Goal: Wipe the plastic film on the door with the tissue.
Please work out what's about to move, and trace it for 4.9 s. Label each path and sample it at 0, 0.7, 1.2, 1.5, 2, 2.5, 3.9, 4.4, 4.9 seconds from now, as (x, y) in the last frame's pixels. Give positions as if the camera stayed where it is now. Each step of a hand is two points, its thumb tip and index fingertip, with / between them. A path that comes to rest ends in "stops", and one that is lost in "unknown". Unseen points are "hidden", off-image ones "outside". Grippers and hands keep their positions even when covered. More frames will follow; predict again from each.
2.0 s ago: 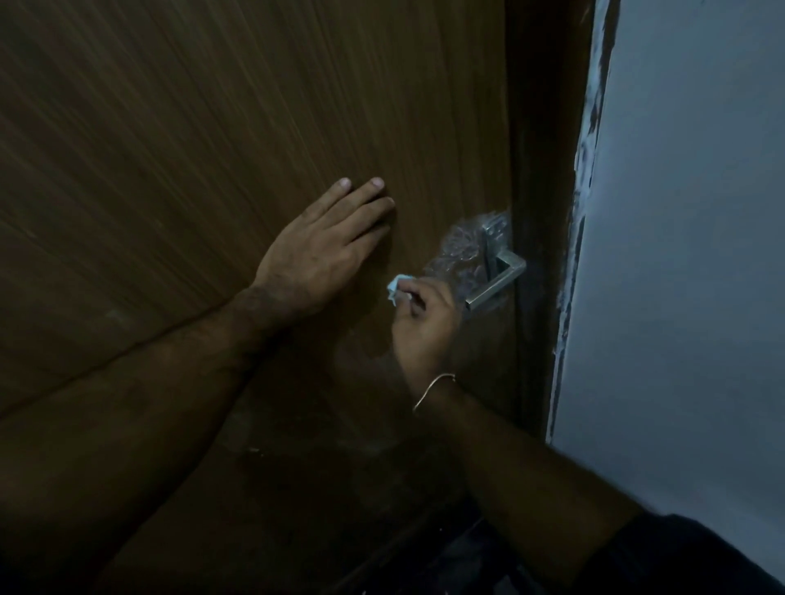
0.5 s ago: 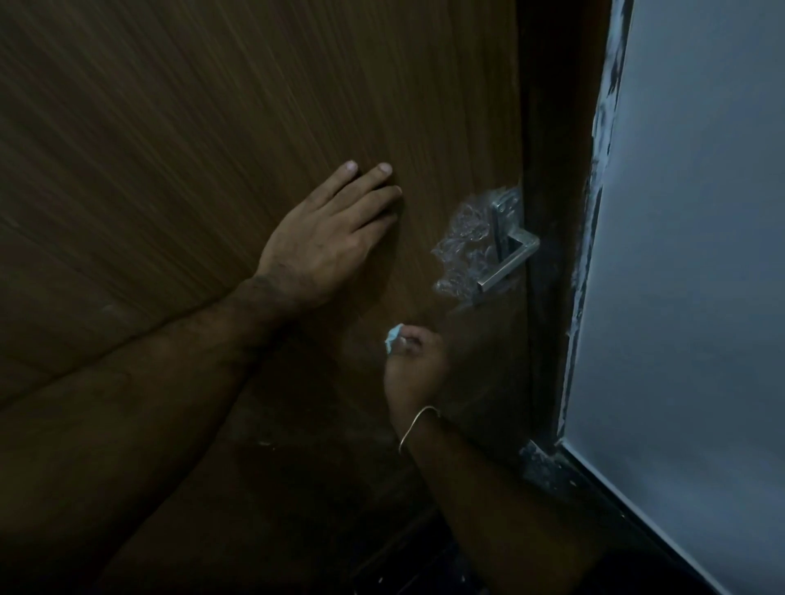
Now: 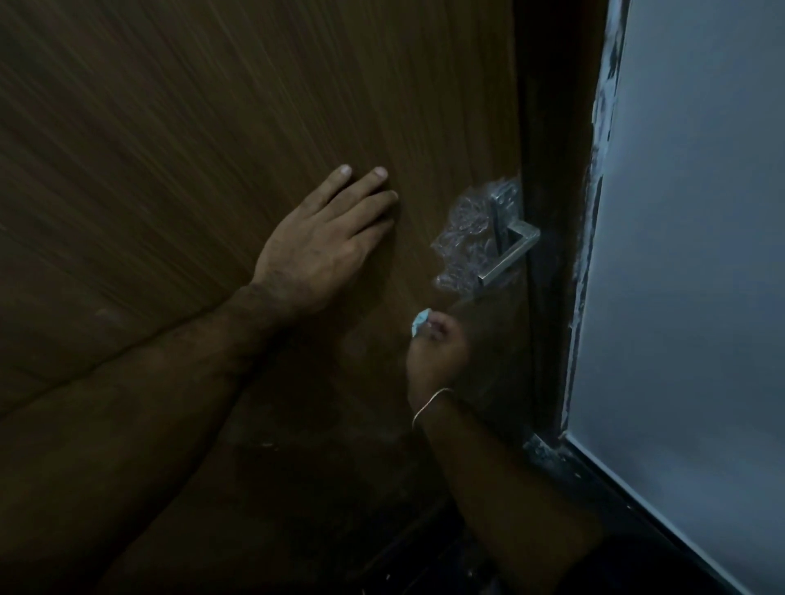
crumpled light blue tissue: (421, 323) (451, 300) (449, 285) (442, 267) (437, 242) (445, 256) (489, 286) (511, 271) (494, 278)
left hand: (358, 248)/(386, 212) (401, 281)/(417, 248) (395, 288)/(417, 252) (410, 279)/(417, 245) (417, 273)/(418, 237) (421, 283)/(416, 247) (439, 332)/(437, 298) stops
right hand: (423, 327)/(424, 312) (443, 308)/(445, 294) (432, 313)/(438, 288) (421, 315)/(431, 273) (420, 292)/(422, 251) (433, 293)/(433, 258) (489, 312)/(482, 296) (512, 292)/(507, 275) (502, 293)/(495, 279)

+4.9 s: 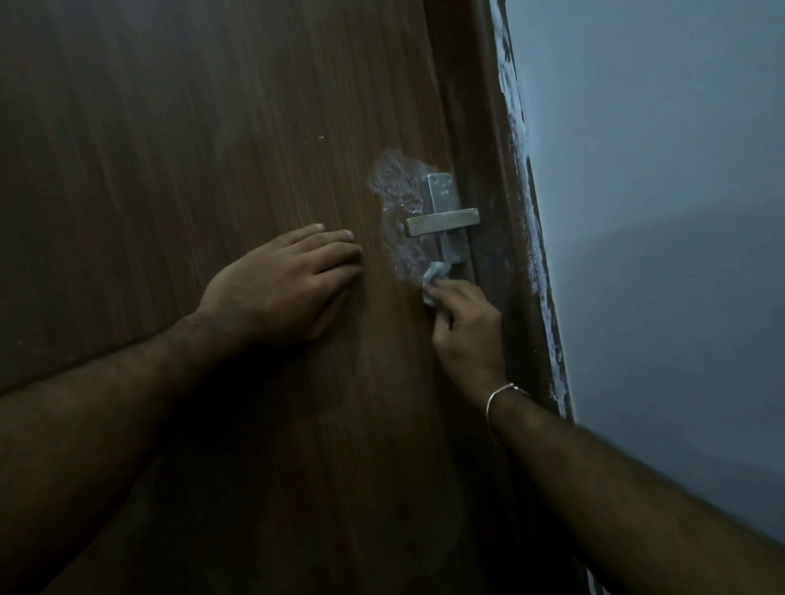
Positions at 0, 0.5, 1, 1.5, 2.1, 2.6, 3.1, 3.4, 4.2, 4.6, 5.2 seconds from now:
crumpled light blue tissue: (434, 277) (407, 261) (397, 246) (409, 253) (377, 229) (364, 170) (369, 135) (301, 117) (417, 214) (389, 188) (396, 147)
left hand: (345, 289)/(352, 266) (344, 290)/(351, 267) (343, 289)/(349, 267) (345, 289)/(350, 269) (347, 290)/(355, 265) (338, 272)/(335, 225) (342, 273)/(339, 217) (341, 276)/(339, 223) (339, 270)/(332, 233) (345, 275)/(340, 229) (341, 286)/(336, 243)
right hand: (446, 302)/(436, 282) (405, 301)/(394, 273) (391, 297)/(397, 249) (395, 297)/(404, 251) (369, 282)/(371, 232) (348, 223)/(353, 176) (329, 149)/(348, 136) (298, 138)/(295, 123) (390, 253)/(394, 231) (359, 210)/(375, 187) (321, 132)/(384, 140)

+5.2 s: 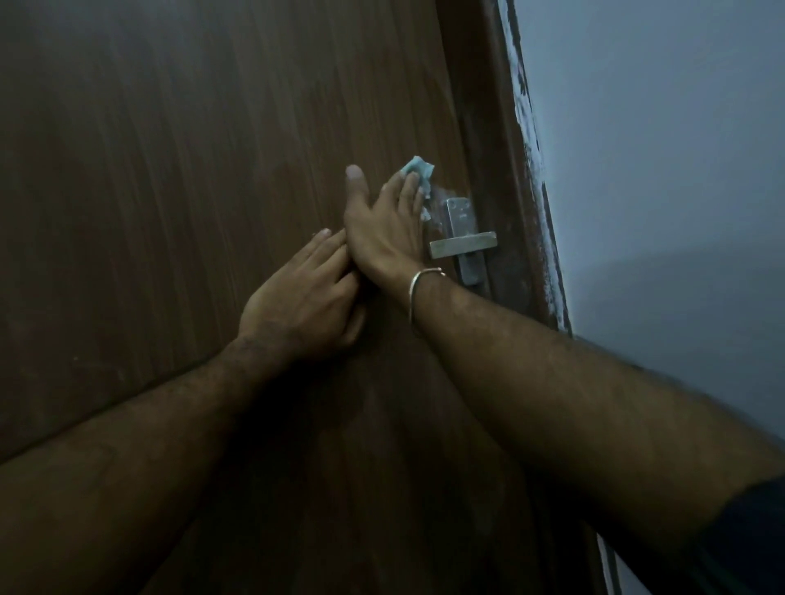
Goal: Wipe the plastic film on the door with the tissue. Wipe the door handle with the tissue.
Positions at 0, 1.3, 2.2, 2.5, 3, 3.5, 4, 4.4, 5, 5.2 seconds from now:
crumpled light blue tissue: (418, 175) (437, 182) (440, 234) (440, 280) (485, 276) (467, 270) (503, 233) (467, 234) (452, 225) (500, 217)
right hand: (350, 164)/(406, 169) (365, 141)/(423, 180) (398, 266)/(437, 234) (437, 307)/(432, 284) (485, 284)/(479, 267) (479, 277)/(470, 263) (513, 235)/(508, 220) (478, 247)/(468, 225) (467, 227)/(447, 211) (511, 213)/(495, 201)

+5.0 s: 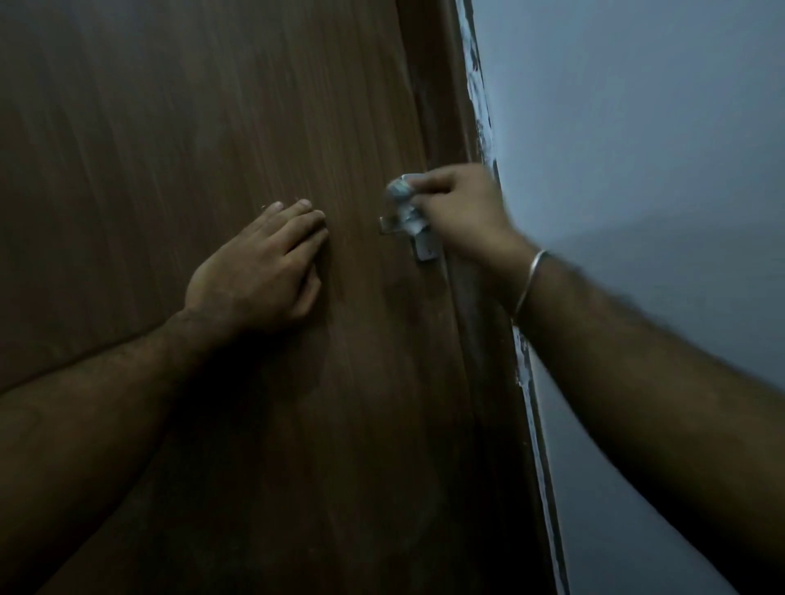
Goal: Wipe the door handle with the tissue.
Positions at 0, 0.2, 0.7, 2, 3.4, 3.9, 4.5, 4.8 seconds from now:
crumpled light blue tissue: (402, 199) (451, 191) (415, 203) (407, 204) (386, 197) (404, 185) (393, 162) (395, 158)
left hand: (318, 270)/(315, 230) (316, 269)/(314, 230) (317, 271)/(316, 229) (317, 272)/(315, 230) (317, 268)/(315, 232) (359, 200)/(359, 188) (357, 179)/(362, 173) (346, 167)/(364, 155)
right hand: (417, 201)/(398, 184) (461, 187)/(446, 176) (431, 216)/(416, 198) (406, 215)/(399, 208) (392, 210)/(384, 183) (407, 183)/(403, 172) (401, 172)/(391, 176) (405, 169)/(391, 173)

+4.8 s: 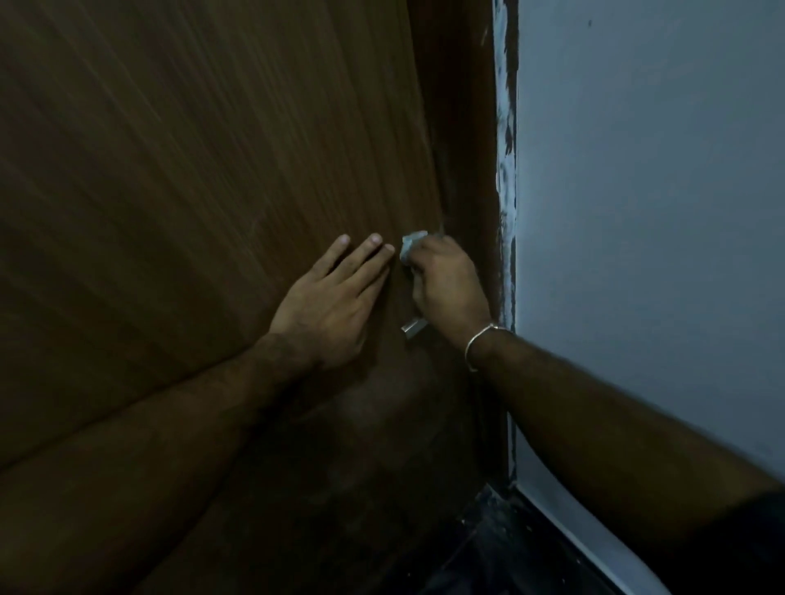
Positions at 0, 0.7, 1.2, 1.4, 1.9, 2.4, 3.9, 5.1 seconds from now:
crumpled light blue tissue: (412, 245) (437, 233) (424, 232) (422, 239) (431, 266) (428, 253) hidden (442, 271)
left hand: (373, 316)/(383, 258) (368, 329)/(388, 257) stops
right hand: (424, 269)/(409, 261) (424, 251)/(438, 222) (434, 242)/(428, 224) (432, 251)/(422, 235) (444, 260)/(444, 253) (448, 254)/(435, 249) (447, 269)/(437, 250) (446, 279)/(440, 262)

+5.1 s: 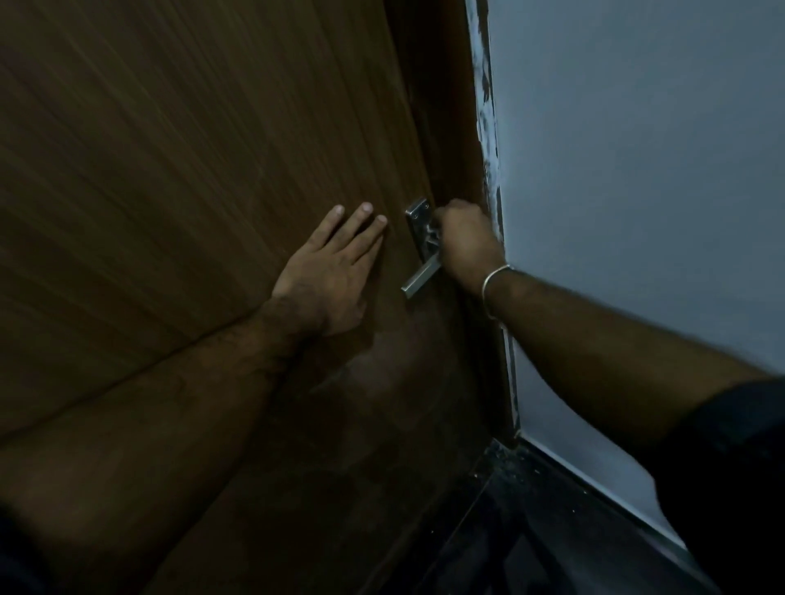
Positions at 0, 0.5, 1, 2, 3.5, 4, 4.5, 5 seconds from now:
crumpled light blue tissue: (434, 231) (433, 239) (445, 238) (398, 322) (337, 373) (443, 301) (451, 261) (422, 161)
left hand: (372, 294)/(384, 225) (371, 295)/(383, 225) (369, 296)/(382, 225) (363, 297)/(379, 237) (357, 311)/(367, 273) (393, 310)/(402, 272) (419, 283)/(425, 262) (417, 285)/(424, 266)
right hand: (439, 238)/(431, 222) (441, 236)/(432, 227) (457, 247)/(446, 230) (398, 328)/(405, 316) (342, 377)/(338, 367) (436, 309)/(442, 296) (451, 266)/(445, 256) (447, 165)/(431, 150)

